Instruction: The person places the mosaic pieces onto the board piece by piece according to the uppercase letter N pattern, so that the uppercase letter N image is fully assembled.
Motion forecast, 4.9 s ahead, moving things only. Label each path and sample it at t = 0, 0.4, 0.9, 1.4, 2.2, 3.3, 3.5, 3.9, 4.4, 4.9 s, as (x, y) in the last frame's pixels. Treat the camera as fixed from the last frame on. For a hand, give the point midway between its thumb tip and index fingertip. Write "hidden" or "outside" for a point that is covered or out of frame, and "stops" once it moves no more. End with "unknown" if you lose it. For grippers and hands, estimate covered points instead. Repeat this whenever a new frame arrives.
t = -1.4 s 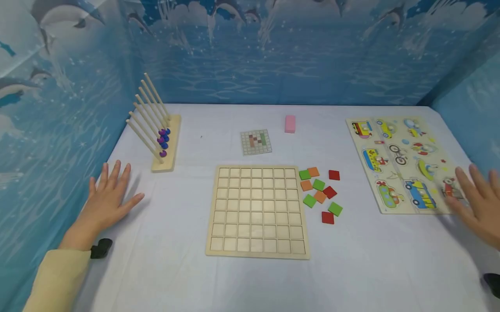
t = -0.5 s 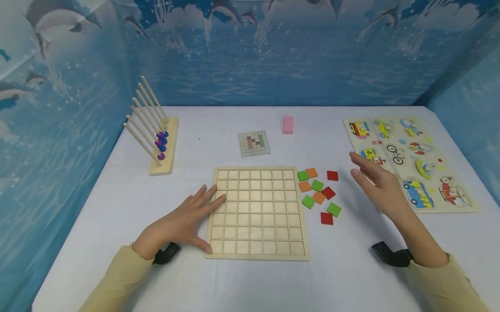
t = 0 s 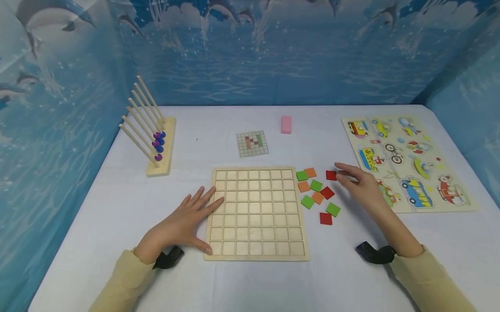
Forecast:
green square tile: (316, 185) (316, 185) (316, 185) (316, 183) (317, 183) (278, 177) stops
right hand: (343, 170) (335, 175) (324, 180) (325, 182) (326, 182) (286, 174) (287, 175) (286, 177) (286, 176) (297, 174)

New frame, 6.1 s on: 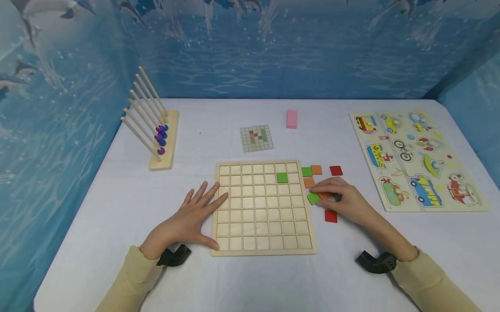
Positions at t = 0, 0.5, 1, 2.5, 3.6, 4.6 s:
green square tile: (313, 198) (314, 198) (301, 185) (284, 188) stops
right hand: (322, 198) (322, 199) (309, 186) (292, 188) (350, 204) (346, 208)

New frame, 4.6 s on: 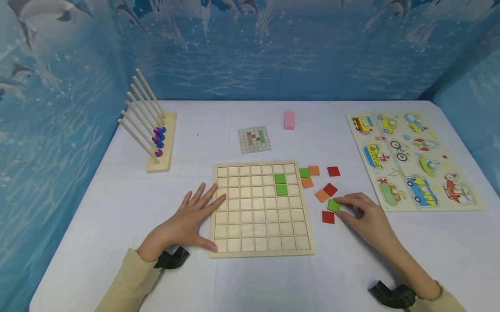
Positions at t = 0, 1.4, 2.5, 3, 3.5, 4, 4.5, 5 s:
green square tile: (334, 205) (284, 200) stops
green square tile: (305, 172) (305, 172) (304, 172) (305, 173) (305, 172) (306, 173) (299, 186) (285, 209)
right hand: (343, 208) (294, 201) (312, 170) (312, 172) (313, 172) (315, 170) (310, 181) (296, 205)

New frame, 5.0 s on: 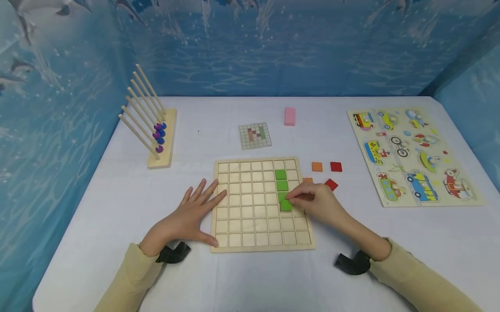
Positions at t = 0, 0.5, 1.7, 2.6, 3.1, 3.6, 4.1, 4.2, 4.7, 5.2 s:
red square tile: (329, 213) (329, 213) (329, 213) (329, 213) (328, 213) (326, 212) (295, 186) (287, 186) (272, 193) (272, 198)
right hand: (296, 202) (295, 208) (337, 182) (334, 209) (334, 214) (336, 209) (305, 184) (298, 184) (281, 190) (280, 195)

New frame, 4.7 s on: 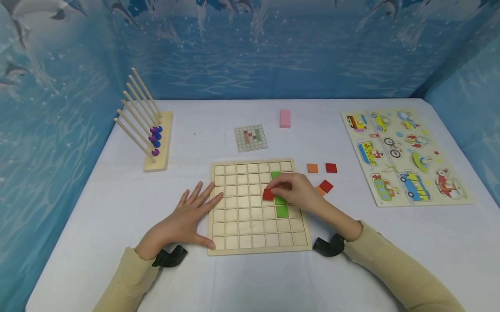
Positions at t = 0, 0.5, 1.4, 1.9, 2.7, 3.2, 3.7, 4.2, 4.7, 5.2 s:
red square tile: (327, 186) (327, 186) (327, 186) (327, 186) (324, 188) (322, 183) (267, 178) (255, 186) stops
right hand: (277, 191) (276, 196) (307, 179) (333, 181) (334, 187) (333, 182) (280, 176) (265, 182) (264, 186) (270, 178)

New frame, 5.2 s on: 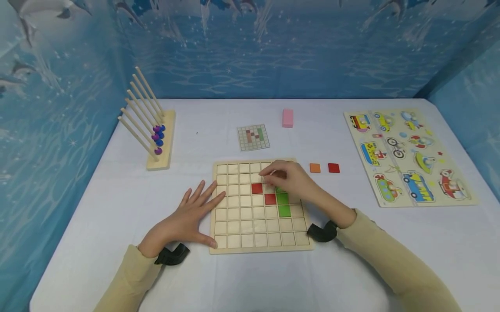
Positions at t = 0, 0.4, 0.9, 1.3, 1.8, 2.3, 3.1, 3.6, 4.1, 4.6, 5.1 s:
red square tile: (334, 168) (334, 168) (334, 168) (333, 168) (329, 169) (292, 158) (244, 174) stops
right hand: (272, 177) (326, 153) (343, 162) (342, 168) (340, 165) (305, 155) (254, 170) (254, 174) (255, 169) (297, 153) (322, 160)

